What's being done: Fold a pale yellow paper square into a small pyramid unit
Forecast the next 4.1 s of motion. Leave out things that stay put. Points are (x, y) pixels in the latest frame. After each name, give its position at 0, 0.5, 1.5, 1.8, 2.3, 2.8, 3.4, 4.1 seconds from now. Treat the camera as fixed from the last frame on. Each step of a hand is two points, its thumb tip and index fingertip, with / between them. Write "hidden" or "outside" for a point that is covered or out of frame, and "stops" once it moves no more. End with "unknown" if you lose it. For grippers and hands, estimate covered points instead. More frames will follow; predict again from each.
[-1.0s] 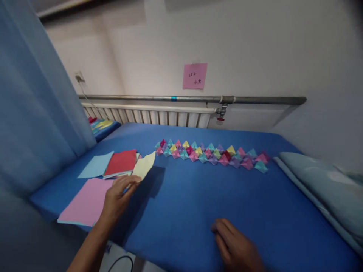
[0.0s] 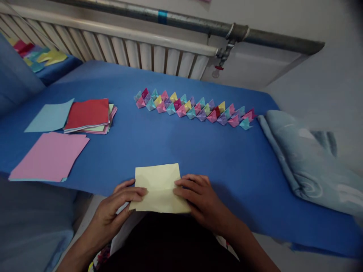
pale yellow paper square: (158, 189) (157, 181) (159, 191) (158, 194) (154, 186) (152, 184) stops
left hand: (132, 202)/(142, 200) (138, 184)/(133, 169) (154, 207)/(156, 194) (155, 207)/(160, 201) (155, 204)/(161, 199) (158, 200)/(159, 198) (158, 193)/(154, 199) (152, 197)/(163, 190)
right hand: (187, 199)/(174, 193) (179, 181)/(176, 163) (178, 198)/(170, 200) (176, 217)/(171, 201) (176, 203)/(169, 201) (180, 191)/(177, 192) (180, 187)/(180, 192) (180, 187)/(178, 190)

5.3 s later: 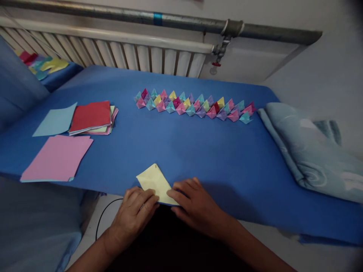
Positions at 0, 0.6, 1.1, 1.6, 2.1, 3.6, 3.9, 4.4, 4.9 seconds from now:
pale yellow paper square: (156, 184) (164, 195) (172, 193) (170, 184) (171, 182) (170, 178) (170, 178) (167, 179) (164, 196)
left hand: (153, 202)/(158, 196) (150, 209)/(158, 208) (157, 187)/(167, 185) (165, 201)/(170, 189) (163, 193)/(169, 192) (163, 184)/(159, 184) (159, 193)/(178, 189) (145, 202)/(163, 190) (152, 199)/(153, 183)
right hand: (175, 206)/(168, 196) (183, 207)/(177, 208) (168, 166)/(166, 169) (180, 210)/(173, 198) (190, 194)/(185, 193) (191, 189)/(192, 193) (191, 189)/(191, 192) (179, 187)/(176, 177) (171, 205)/(167, 190)

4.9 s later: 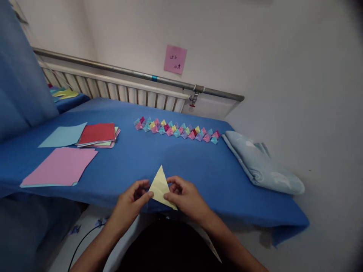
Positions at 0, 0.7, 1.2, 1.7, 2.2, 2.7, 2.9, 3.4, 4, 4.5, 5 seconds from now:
pale yellow paper square: (161, 190) (161, 199) (165, 206) (165, 208) (171, 201) (165, 209) (164, 199) (163, 200) (162, 198) (160, 200) (163, 203)
left hand: (152, 191)/(150, 182) (153, 197)/(154, 198) (154, 202)/(156, 207) (156, 203)/(158, 206) (164, 197)/(164, 190) (165, 199)/(164, 187) (162, 195)/(161, 184) (159, 198)/(163, 186) (161, 198)/(160, 183) (156, 189)/(159, 190) (161, 197)/(162, 200)
right hand: (166, 195)/(162, 185) (170, 194)/(167, 190) (171, 192)/(167, 184) (169, 204)/(164, 200) (177, 193)/(172, 198) (169, 198)/(159, 197) (171, 200)/(161, 197) (170, 194)/(163, 185) (173, 198)/(163, 193) (172, 199)/(160, 196) (169, 197)/(165, 191)

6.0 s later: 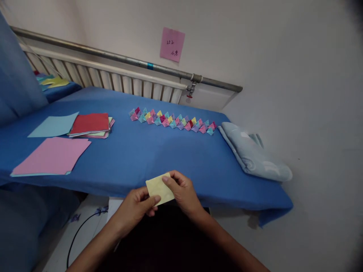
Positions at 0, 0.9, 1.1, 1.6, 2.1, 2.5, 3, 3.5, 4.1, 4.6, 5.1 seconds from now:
pale yellow paper square: (161, 189) (160, 179) stops
left hand: (163, 197)/(160, 201) (152, 175)/(149, 185) (152, 173)/(151, 177) (155, 183)/(159, 180) (158, 181)/(158, 180) (159, 181)/(159, 179) (157, 178)/(158, 178) (154, 178)/(156, 178) (153, 175)/(152, 176) stops
right hand: (164, 176)/(165, 182) (167, 174)/(166, 171) (169, 171)/(166, 172) (168, 189)/(164, 180) (167, 182)/(165, 180) (170, 180)/(166, 180) (165, 188)/(166, 180) (171, 177)/(167, 177) (172, 173)/(171, 177) stops

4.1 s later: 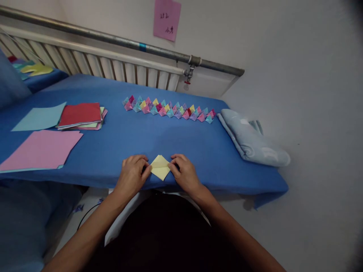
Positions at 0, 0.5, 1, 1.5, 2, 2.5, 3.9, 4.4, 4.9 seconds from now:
left hand: (151, 165)/(149, 167) (150, 164)/(148, 169) (149, 164)/(147, 168) (150, 166)/(159, 163) (147, 171)/(158, 169) (153, 174)/(158, 171) (153, 168)/(155, 170) (152, 165)/(154, 167) (152, 164)/(153, 167)
right hand: (170, 163)/(169, 167) (169, 162)/(170, 167) (169, 162)/(171, 166) (169, 162)/(173, 165) (174, 165)/(173, 163) (168, 176)/(162, 172) (168, 169)/(161, 169) (167, 167)/(163, 169) (164, 168)/(161, 167)

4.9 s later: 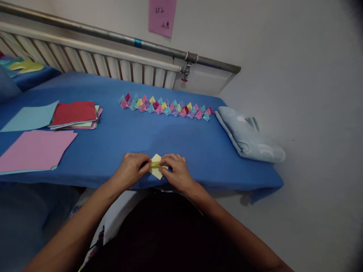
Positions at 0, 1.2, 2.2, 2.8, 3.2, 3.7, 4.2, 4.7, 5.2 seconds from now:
left hand: (149, 163)/(151, 166) (148, 165)/(149, 166) (147, 163)/(147, 167) (147, 162)/(145, 166) (146, 162)/(144, 166) (149, 171)/(158, 165) (151, 164)/(157, 157) (155, 159)/(157, 158) (154, 161)/(151, 157)
right hand: (161, 167)/(158, 165) (159, 163)/(158, 166) (158, 164)/(157, 164) (158, 162)/(159, 166) (159, 161)/(160, 165) (158, 161)/(160, 164) (159, 161)/(161, 164) (169, 159)/(169, 157) (177, 153)/(177, 153)

